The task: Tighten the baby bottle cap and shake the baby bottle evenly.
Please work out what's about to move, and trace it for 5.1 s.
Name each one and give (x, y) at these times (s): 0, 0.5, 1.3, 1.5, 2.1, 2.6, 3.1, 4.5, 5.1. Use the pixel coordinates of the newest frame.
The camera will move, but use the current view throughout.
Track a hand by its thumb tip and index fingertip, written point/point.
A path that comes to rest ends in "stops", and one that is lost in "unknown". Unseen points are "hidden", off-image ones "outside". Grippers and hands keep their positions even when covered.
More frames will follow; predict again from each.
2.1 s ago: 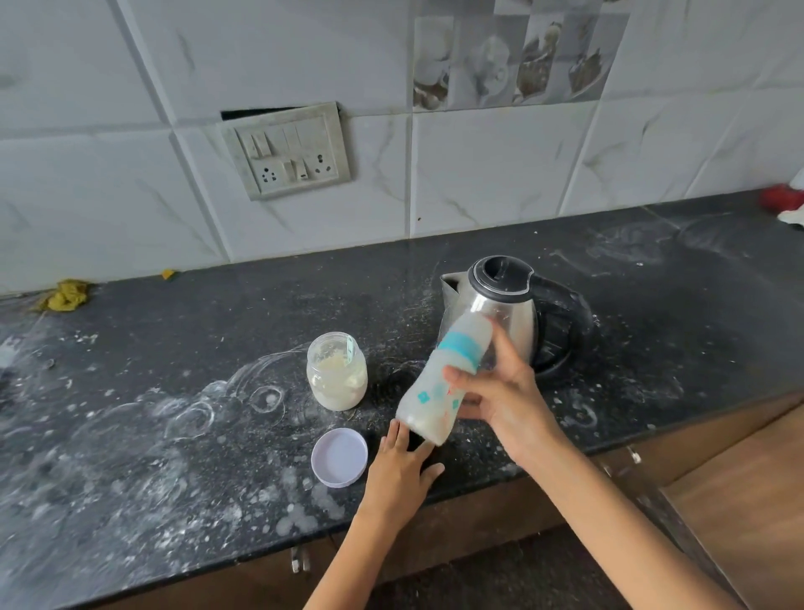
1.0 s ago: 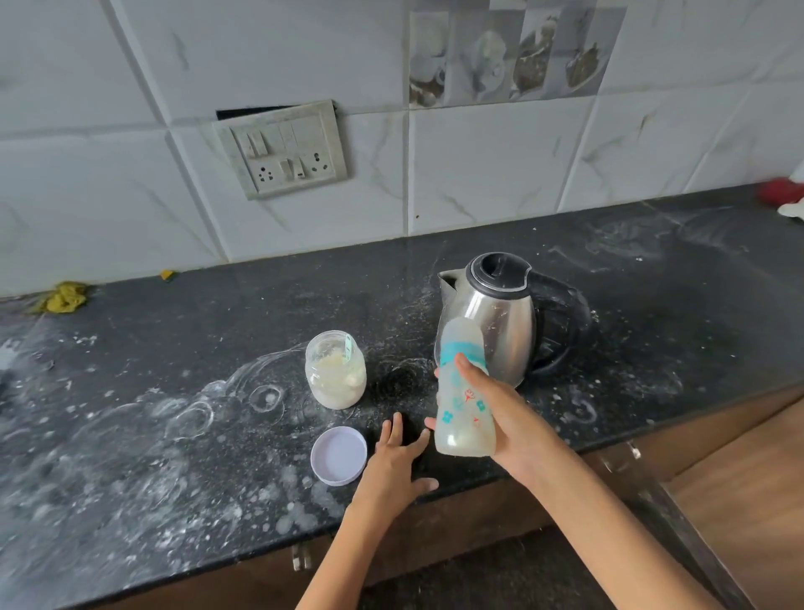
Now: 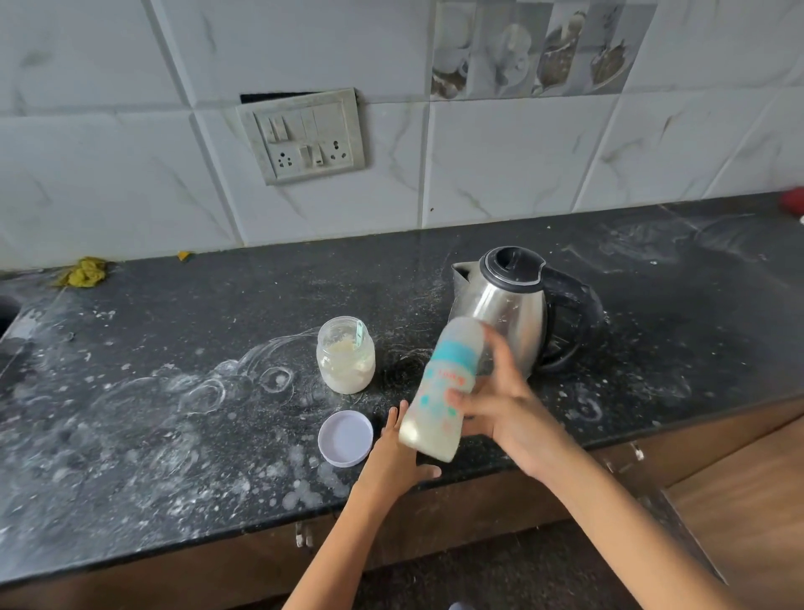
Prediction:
baby bottle with teal collar: (442, 390) (472, 352) (459, 373) (444, 398) (473, 379) (424, 408) (483, 351) (485, 379) (488, 374)
left hand: (436, 471)/(419, 411) (437, 463)/(430, 409) (436, 467)/(423, 412) (438, 467)/(420, 407) (439, 466)/(435, 414) (427, 473)/(426, 433) (437, 464)/(430, 409) stops
right hand: (442, 403)/(465, 321) (472, 355)/(488, 310) (456, 370)/(473, 326) (441, 405)/(454, 335) (502, 381)/(452, 335) (425, 411)/(443, 336) (475, 352)/(503, 309) (510, 385)/(471, 323) (512, 354)/(456, 337)

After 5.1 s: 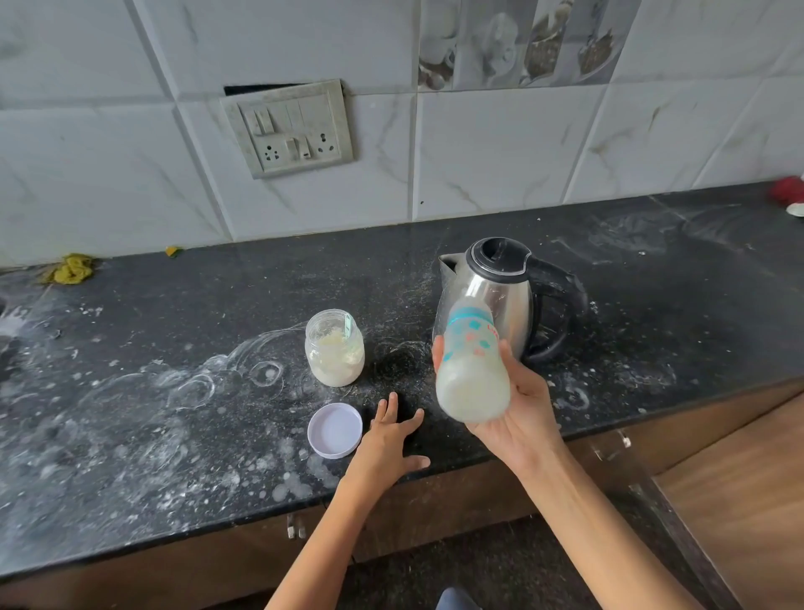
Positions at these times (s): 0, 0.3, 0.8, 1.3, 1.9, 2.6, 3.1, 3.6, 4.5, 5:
baby bottle with teal collar: (471, 362) (464, 376) (463, 404) (469, 365) (476, 356) (439, 397) (484, 365) (427, 413) (443, 386) (469, 361)
right hand: (493, 341)/(442, 327) (473, 342)/(462, 351) (450, 370)/(457, 355) (456, 380)/(496, 311) (469, 359)/(506, 307) (433, 392)/(470, 334) (482, 358)/(514, 323) (419, 410)/(454, 342) (446, 382)/(463, 338) (477, 340)/(466, 322)

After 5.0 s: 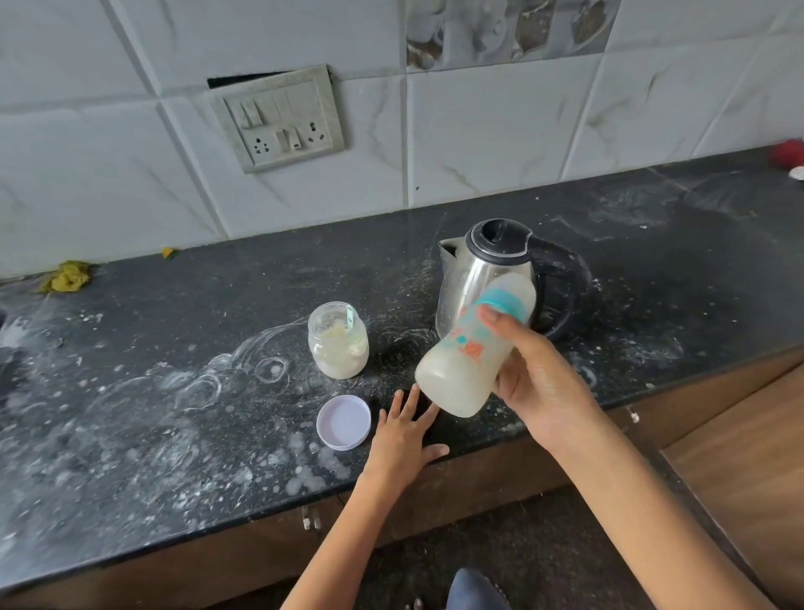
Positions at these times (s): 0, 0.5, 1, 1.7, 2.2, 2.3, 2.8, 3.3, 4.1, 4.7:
baby bottle with teal collar: (475, 346) (474, 374) (457, 356) (435, 403) (466, 349) (436, 405) (473, 350) (466, 363) (444, 387) (465, 372)
left hand: (444, 442)/(438, 395) (445, 443)/(434, 388) (446, 443)/(434, 393) (448, 428)/(427, 388) (442, 435)/(425, 389) (435, 437)/(423, 397) (444, 438)/(430, 391) (454, 445)/(431, 395) (460, 445)/(418, 402) (445, 442)/(436, 391)
right hand: (483, 325)/(470, 307) (463, 390)/(483, 295) (465, 340)/(478, 312) (434, 413)/(458, 320) (467, 338)/(480, 306) (434, 402)/(445, 335) (466, 345)/(493, 307) (462, 353)/(488, 305) (438, 384)/(469, 319) (443, 392)/(479, 338)

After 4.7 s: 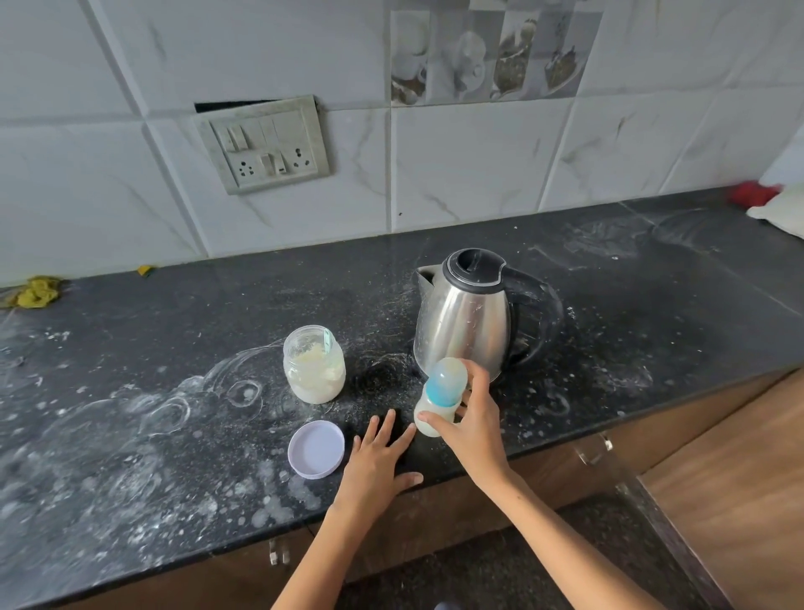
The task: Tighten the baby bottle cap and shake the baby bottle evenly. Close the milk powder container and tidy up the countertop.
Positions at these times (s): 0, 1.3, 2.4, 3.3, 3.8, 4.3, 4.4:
round lavender lid: (315, 449) (318, 425) (334, 338) (280, 379) stops
clear milk powder jar: (314, 365) (314, 365) (288, 383) (282, 402) stops
left hand: (419, 470)/(412, 417) (347, 438)/(308, 398) (319, 396)/(277, 355) (310, 397)/(269, 381) stops
right hand: (417, 419)/(454, 364) (339, 413)/(351, 399) (321, 326)/(328, 308) (277, 401)/(252, 362) (255, 402)/(271, 355) (264, 408)/(282, 360) (243, 394)/(303, 361)

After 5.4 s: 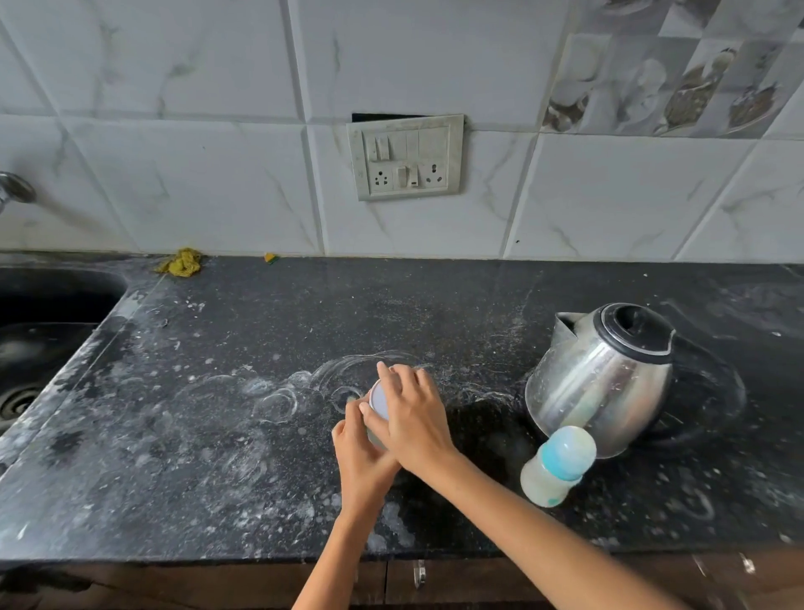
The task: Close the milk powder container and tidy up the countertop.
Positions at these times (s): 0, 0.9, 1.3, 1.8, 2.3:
baby bottle with teal collar: (558, 467) (558, 467) (558, 467) (558, 467) (507, 410)
round lavender lid: (387, 399) (388, 397) (399, 399) (416, 389) (420, 376)
clear milk powder jar: (384, 425) (386, 425) (397, 422) (421, 413) (423, 399)
left hand: (410, 430)/(382, 411) (407, 437)/(376, 408) (417, 429)/(361, 378) (440, 417)/(413, 373) (439, 408)/(414, 361)
right hand: (362, 401)/(382, 357) (366, 400)/(377, 369) (409, 395)/(415, 364) (543, 501)/(576, 491) (486, 427)/(518, 407)

